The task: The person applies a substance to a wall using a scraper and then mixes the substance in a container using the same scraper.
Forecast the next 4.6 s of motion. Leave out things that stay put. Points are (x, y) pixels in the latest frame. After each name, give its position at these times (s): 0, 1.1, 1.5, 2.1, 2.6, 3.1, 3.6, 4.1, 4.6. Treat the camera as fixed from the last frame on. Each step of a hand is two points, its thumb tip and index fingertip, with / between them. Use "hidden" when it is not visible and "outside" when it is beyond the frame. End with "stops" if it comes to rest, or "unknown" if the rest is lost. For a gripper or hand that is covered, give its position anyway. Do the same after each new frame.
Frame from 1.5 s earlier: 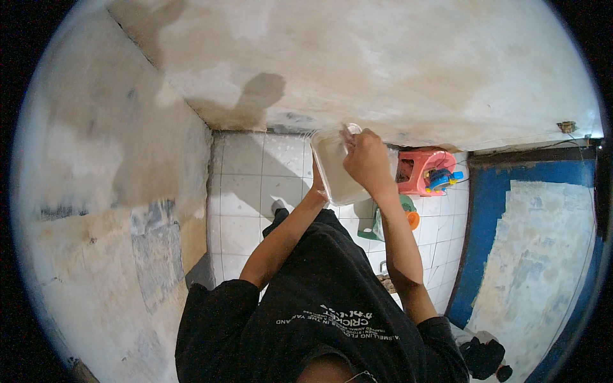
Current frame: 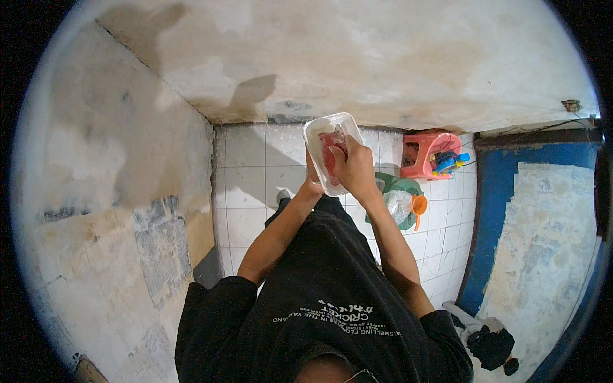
left hand: (307, 141)/(334, 132) (304, 142)/(329, 135) (305, 139)/(329, 134) (312, 142)/(334, 137) (315, 143)/(334, 136) (319, 146)/(334, 139) (307, 140)/(324, 132) stops
right hand: (336, 149)/(341, 147) (336, 155)/(341, 156) (339, 153)/(343, 151) (335, 150)/(337, 147) (335, 148)/(339, 147) (329, 150)/(332, 147) (327, 143)/(331, 143) (328, 141)/(330, 138) (323, 145)/(327, 142)

